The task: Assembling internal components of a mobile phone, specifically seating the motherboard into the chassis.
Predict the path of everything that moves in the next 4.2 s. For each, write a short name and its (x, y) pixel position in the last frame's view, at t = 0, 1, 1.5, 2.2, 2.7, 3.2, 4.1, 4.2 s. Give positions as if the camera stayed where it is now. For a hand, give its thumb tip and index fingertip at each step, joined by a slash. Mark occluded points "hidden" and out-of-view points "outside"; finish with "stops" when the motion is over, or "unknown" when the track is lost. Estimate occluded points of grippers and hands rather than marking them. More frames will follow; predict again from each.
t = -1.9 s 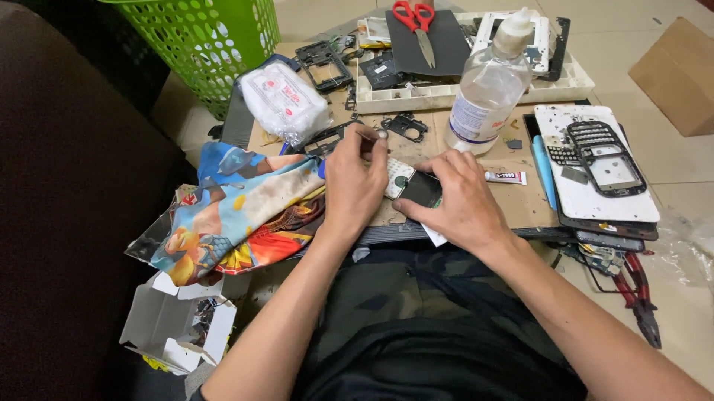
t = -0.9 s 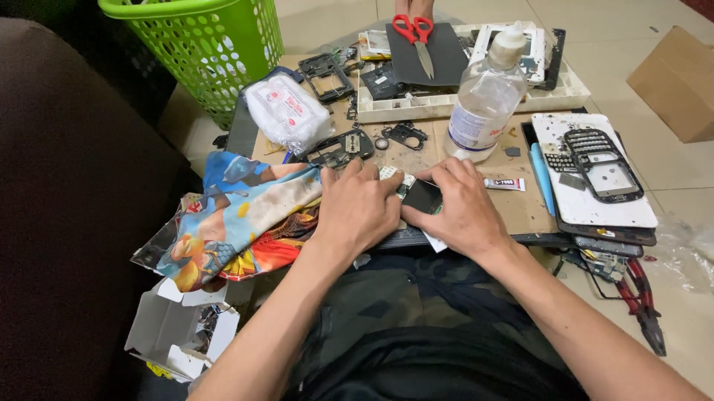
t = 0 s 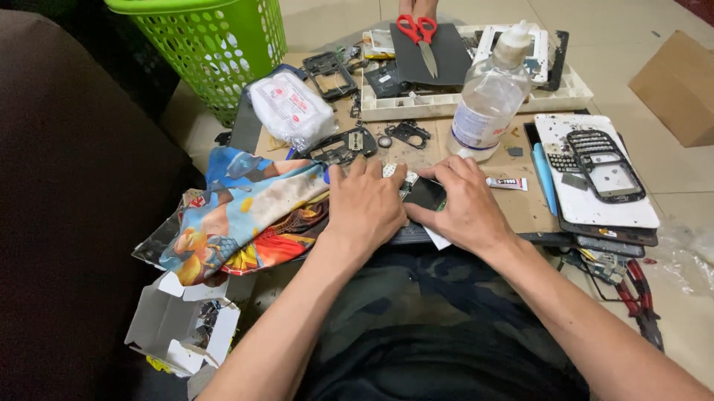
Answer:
left hand: (399, 200)/(401, 165) (393, 166)/(397, 161) (392, 164)/(392, 159) (393, 158)/(388, 155) (388, 166)/(384, 164) (389, 171)/(384, 170) (390, 176)/(384, 176) (389, 178)/(383, 177)

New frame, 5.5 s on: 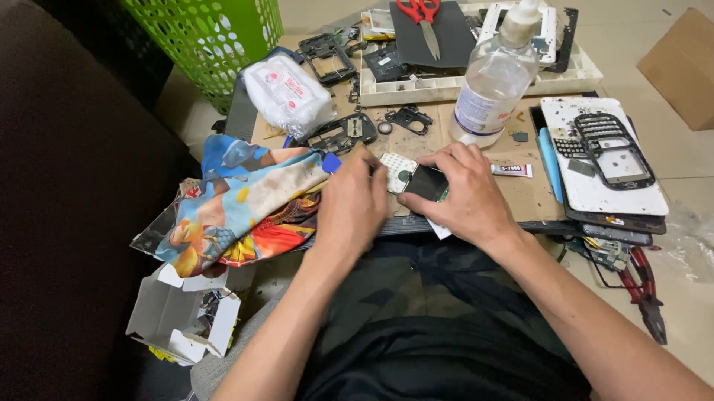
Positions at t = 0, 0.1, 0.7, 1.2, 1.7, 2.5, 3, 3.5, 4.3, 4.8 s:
left hand: (384, 169)/(379, 170) (380, 166)/(374, 167) (381, 171)/(374, 171) (391, 171)/(384, 170) (395, 174)/(388, 174) (394, 175)/(387, 174) (401, 172)/(395, 172) (390, 168)/(383, 169) (394, 174)/(388, 171) (386, 169)/(378, 169)

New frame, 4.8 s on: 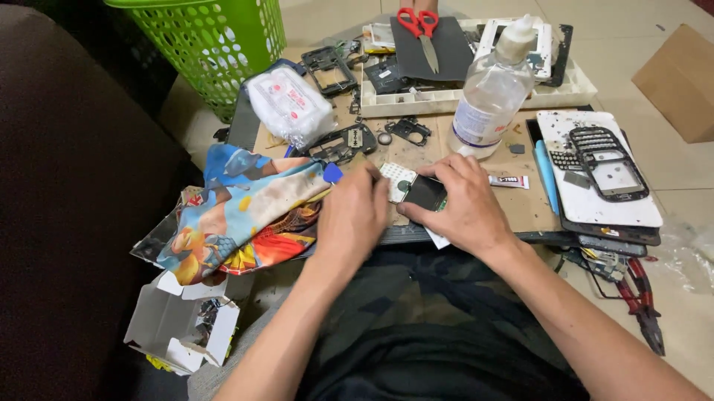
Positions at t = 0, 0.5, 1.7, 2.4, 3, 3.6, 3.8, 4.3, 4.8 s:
phone motherboard with screen and white keypad: (414, 187) (417, 189) (422, 189) (422, 191) (413, 180) (426, 201) (428, 202) (417, 214) (416, 218)
left hand: (386, 182)/(378, 181) (394, 168)/(385, 167) (399, 158)/(389, 158) (399, 153)/(389, 152) (328, 162)/(329, 159) (359, 170)/(343, 162) (360, 168)/(349, 165) (365, 168)/(366, 165) (376, 180)/(377, 177)
right hand: (403, 209)/(419, 174) (403, 211)/(418, 175) (403, 209)/(418, 173) (402, 208)/(418, 173) (417, 193)/(422, 157) (427, 171)/(430, 155) (427, 177)/(430, 155) (425, 186)/(416, 175) (420, 273)/(407, 272)

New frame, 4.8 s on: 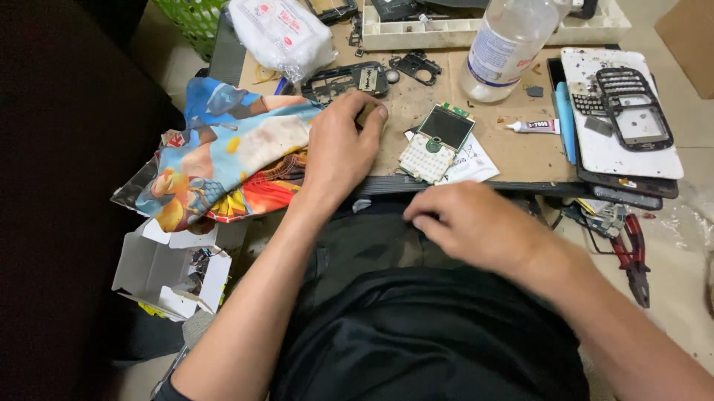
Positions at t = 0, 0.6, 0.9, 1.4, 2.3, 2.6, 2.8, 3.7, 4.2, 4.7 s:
phone motherboard with screen and white keypad: (436, 144) (436, 144) (436, 144) (436, 144) (446, 130) (448, 130) (450, 134) (444, 131) (443, 132) (450, 133)
small tan scrap of sandpaper: hidden hidden hidden (354, 93) (420, 154) (419, 142) (416, 162) (425, 163) (421, 161) (430, 161)
small thin metal blade: hidden hidden hidden (386, 80) (369, 71) stops
left hand: (380, 112)/(381, 110) (381, 111)/(382, 110) (378, 106)/(379, 104) (349, 84)/(350, 84) (410, 146)/(401, 151) (406, 137)/(400, 145) (405, 148)/(400, 158) (413, 154)/(408, 158) (413, 150)/(405, 150) (419, 152)/(407, 152)
right hand: (425, 218)/(410, 217) (438, 228)/(424, 222) (428, 221)/(419, 213) (390, 100)/(395, 98) (440, 120)/(446, 96) (438, 119)/(443, 96) (436, 121)/(442, 97) stops

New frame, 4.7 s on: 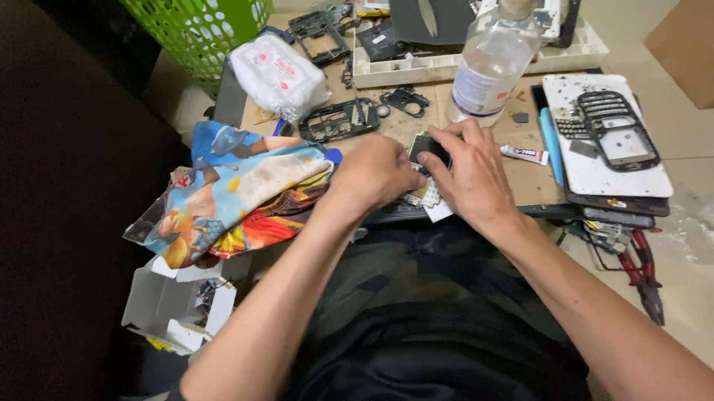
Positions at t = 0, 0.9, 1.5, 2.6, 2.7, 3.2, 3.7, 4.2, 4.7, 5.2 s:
small tan scrap of sandpaper: (419, 190) (410, 188) (409, 183) (410, 194) (430, 205) (424, 201) (423, 208) (426, 196) stops
left hand: (409, 183)/(398, 183) (407, 181)/(400, 181) (400, 177)/(394, 182) (408, 187)/(404, 192) (415, 190)/(411, 195) (411, 190)/(407, 194) (421, 199)/(414, 201) (416, 191)/(408, 198) (416, 188)/(410, 192) (415, 186)/(407, 191)

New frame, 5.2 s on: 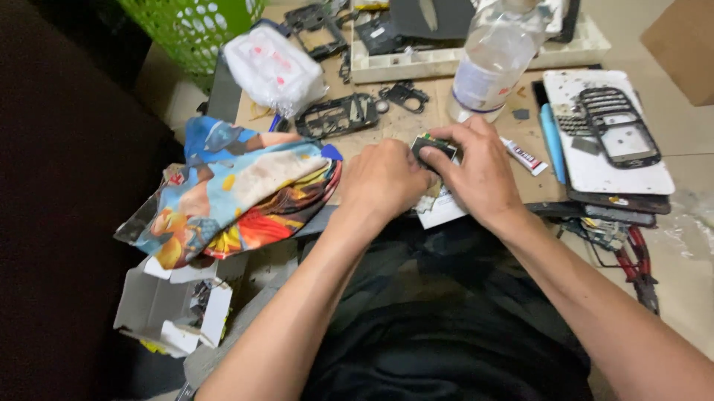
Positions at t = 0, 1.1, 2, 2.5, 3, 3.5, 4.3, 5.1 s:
small tan scrap of sandpaper: (432, 189) (410, 186) (401, 192) (403, 183) (404, 180) (407, 178) (407, 175) (395, 184)
left hand: (418, 181)/(409, 185) (397, 179)/(393, 184) (390, 177)/(385, 184) (391, 176)/(384, 180) (393, 177)/(386, 182) (395, 174)/(391, 180) (397, 174)/(390, 178) (388, 176)/(377, 179)

